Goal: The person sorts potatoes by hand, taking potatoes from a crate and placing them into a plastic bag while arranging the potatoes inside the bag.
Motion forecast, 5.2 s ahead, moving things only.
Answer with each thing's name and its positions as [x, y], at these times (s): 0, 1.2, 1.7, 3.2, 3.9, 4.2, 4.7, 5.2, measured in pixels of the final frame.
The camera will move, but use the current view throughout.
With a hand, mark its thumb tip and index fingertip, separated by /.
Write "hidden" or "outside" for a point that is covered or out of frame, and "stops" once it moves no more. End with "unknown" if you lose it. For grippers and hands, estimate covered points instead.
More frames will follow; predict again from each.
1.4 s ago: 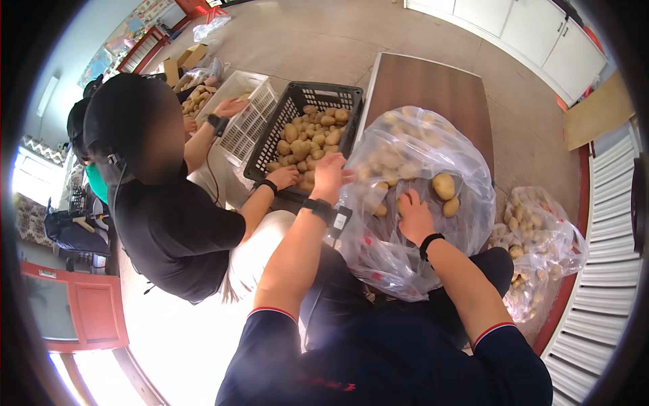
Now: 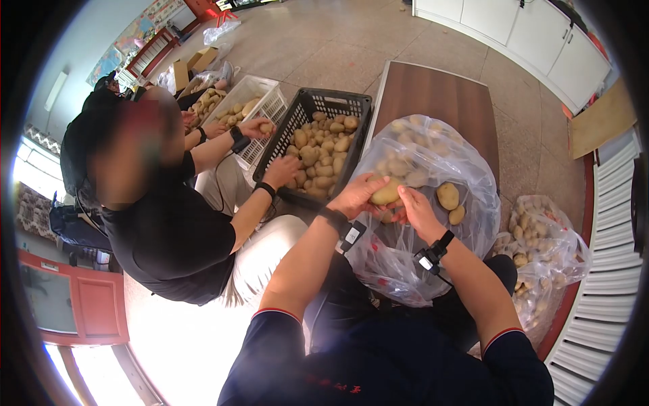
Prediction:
oval yellow potato: [385, 192] [318, 173] [312, 172] hidden hidden hidden hidden hidden
large yellow potato: [447, 196] [446, 193] [437, 200] [405, 206] [385, 199] [379, 188] [329, 171] [313, 175]
left hand: [387, 178]/[389, 185] [307, 167]/[314, 168] [305, 169]/[309, 170] [382, 179]/[383, 182] [384, 175]/[389, 186] [372, 168]/[383, 180] [316, 159]/[327, 164] [303, 166]/[310, 167]
right hand: [401, 187]/[393, 196] [442, 204]/[452, 184] [434, 212]/[440, 191] [416, 195]/[402, 207] [405, 189]/[397, 200] [414, 200]/[408, 204] [447, 212]/[456, 200] [448, 225]/[453, 211]

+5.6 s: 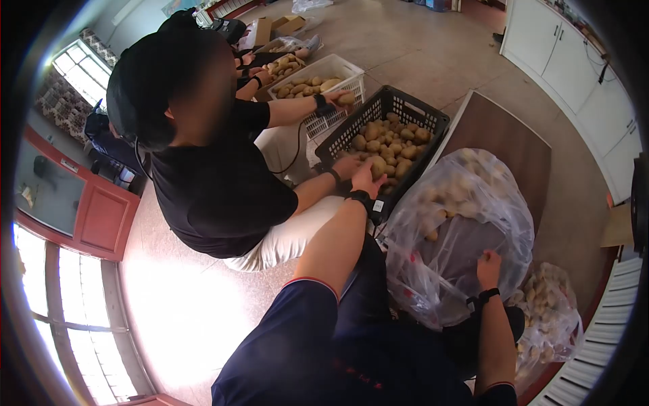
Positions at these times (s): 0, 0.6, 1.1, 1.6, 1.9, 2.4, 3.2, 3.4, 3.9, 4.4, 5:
small oblong potato: [482, 254] [477, 249] [446, 209] [427, 186] [396, 170] hidden hidden hidden hidden hidden hidden
left hand: [369, 159]/[371, 158] [395, 164]/[395, 165] [433, 186]/[433, 191] [424, 182]/[427, 182] [388, 167]/[387, 162] [424, 186]/[411, 179] [408, 187]/[403, 188] [410, 187]/[405, 188] [407, 186]/[405, 187] [414, 195]/[407, 189] [432, 196]/[418, 176]
right hand: [482, 257]/[486, 253] [486, 248]/[483, 239] [455, 205]/[445, 211] [443, 208]/[438, 212] [435, 231]/[434, 230] [441, 231]/[443, 217] [427, 204]/[432, 199] [416, 212]/[422, 197] [419, 223]/[424, 211] [449, 249]/[449, 235] [449, 278]/[449, 267]

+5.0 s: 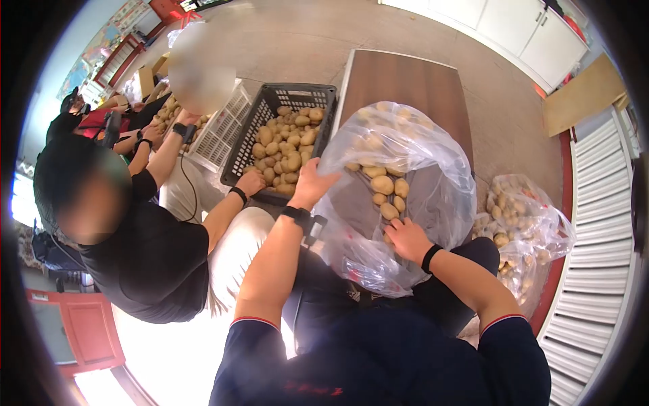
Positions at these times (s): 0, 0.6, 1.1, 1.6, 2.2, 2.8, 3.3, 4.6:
long yellow potato: [390, 235] [376, 202] [356, 197] [313, 164] [290, 167] hidden hidden hidden
round yellow potato: [389, 211] hidden hidden [385, 210] [386, 216] [382, 217] [368, 197] [291, 171]
left hand: [337, 175]/[317, 161] [357, 180]/[355, 181] [355, 180]/[361, 188] [303, 158]/[313, 159] [277, 167]/[283, 163] [295, 180]/[288, 177] [337, 172]/[338, 176] [281, 164]/[287, 159]
right hand: [395, 243]/[390, 232] [376, 209]/[373, 199] [371, 184]/[365, 189] [388, 218]/[388, 198] [391, 225]/[389, 209] [382, 227]/[385, 209] [366, 207]/[368, 204] [383, 201]/[387, 190]

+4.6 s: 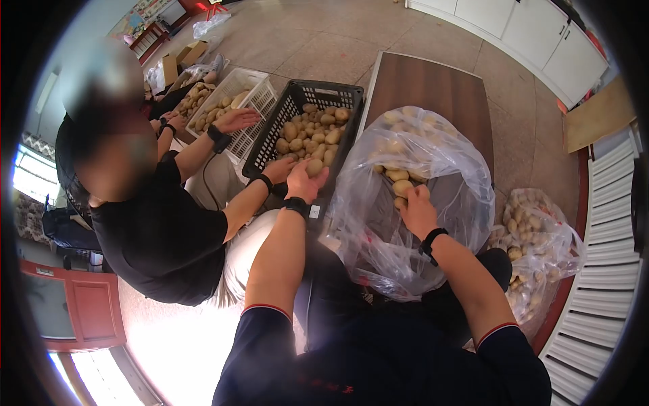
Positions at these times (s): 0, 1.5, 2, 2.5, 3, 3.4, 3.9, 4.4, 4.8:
small yellow potato: [400, 203] hidden [400, 217] [386, 192] [364, 179] [328, 163] hidden hidden hidden
plump yellow potato: [403, 188] [400, 202] [397, 194] [396, 195] [396, 195] [395, 196] [394, 208] [395, 212] [396, 214]
left hand: [306, 160]/[311, 156] [330, 160]/[329, 158] [345, 159]/[345, 159] [372, 176]/[372, 181] [367, 169]/[370, 173] [323, 156]/[329, 157] [300, 163]/[302, 158] [315, 167]/[316, 159] [326, 160]/[325, 156]
right hand: [404, 205]/[409, 194] [402, 224]/[398, 203] [403, 226]/[403, 215] [382, 197]/[387, 190] [386, 196]/[387, 181] [397, 207]/[391, 196] [400, 217]/[393, 207] [401, 223]/[394, 212] [401, 228]/[396, 211]

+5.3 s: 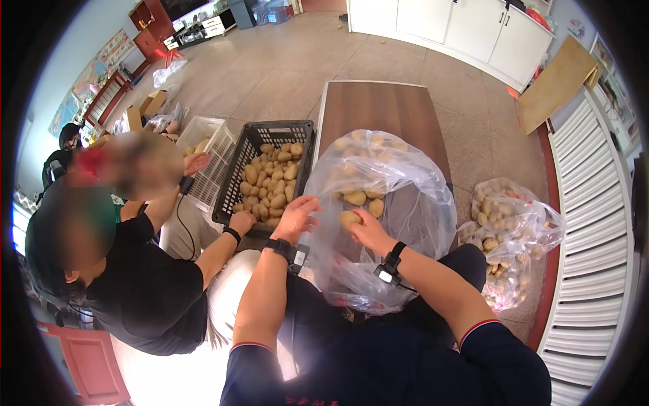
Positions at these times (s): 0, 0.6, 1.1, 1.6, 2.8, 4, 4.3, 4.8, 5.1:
plump yellow potato: [350, 219] [331, 216] [283, 198] [270, 205] hidden hidden hidden hidden hidden
round yellow potato: hidden hidden hidden hidden [352, 218] [286, 203] [272, 201] [271, 200] hidden
left hand: [315, 201]/[318, 200] [328, 200]/[332, 206] [274, 194]/[282, 195] [270, 199]/[269, 197] [296, 199]/[302, 202] [281, 195]/[288, 196] [268, 202]/[271, 198] [275, 207]/[265, 205] [275, 212]/[266, 209]
right hand: [346, 225]/[349, 213] [343, 207]/[340, 214] [371, 243]/[371, 232] [379, 245]/[377, 239] [351, 223]/[348, 217] [368, 220]/[366, 206] [372, 225]/[367, 208] [375, 226]/[371, 211] [378, 231]/[375, 220]

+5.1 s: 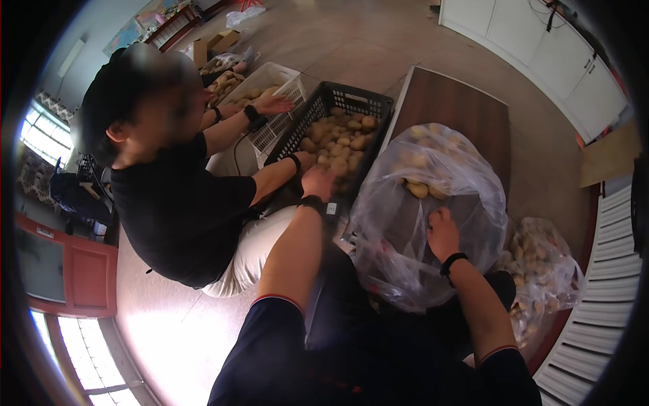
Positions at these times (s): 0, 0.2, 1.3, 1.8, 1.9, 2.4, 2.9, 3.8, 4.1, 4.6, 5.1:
small oval potato: hidden hidden [406, 202] [391, 183] [383, 174] [346, 164] [334, 169] [321, 168] hidden hidden hidden
oval yellow potato: [437, 191] [437, 191] hidden hidden hidden [437, 190] [436, 192] [431, 222] [431, 227] [431, 226] [407, 212]
left hand: [335, 178]/[327, 172] [326, 164]/[328, 159] [404, 183]/[403, 189] [391, 171]/[395, 177] [377, 161]/[383, 165] [333, 157]/[337, 155] [335, 168]/[334, 161] [336, 171]/[324, 171] [328, 172]/[323, 169] [361, 163]/[358, 160] [397, 182]/[396, 188]
right hand: [432, 230]/[433, 218] [434, 235]/[436, 224] [410, 201]/[407, 200] [413, 197]/[415, 194] [420, 204]/[424, 198] [439, 205]/[443, 187] [435, 206]/[440, 187] [430, 236]/[435, 219] [429, 241]/[435, 224] [429, 233]/[438, 218] [417, 199]/[406, 214]

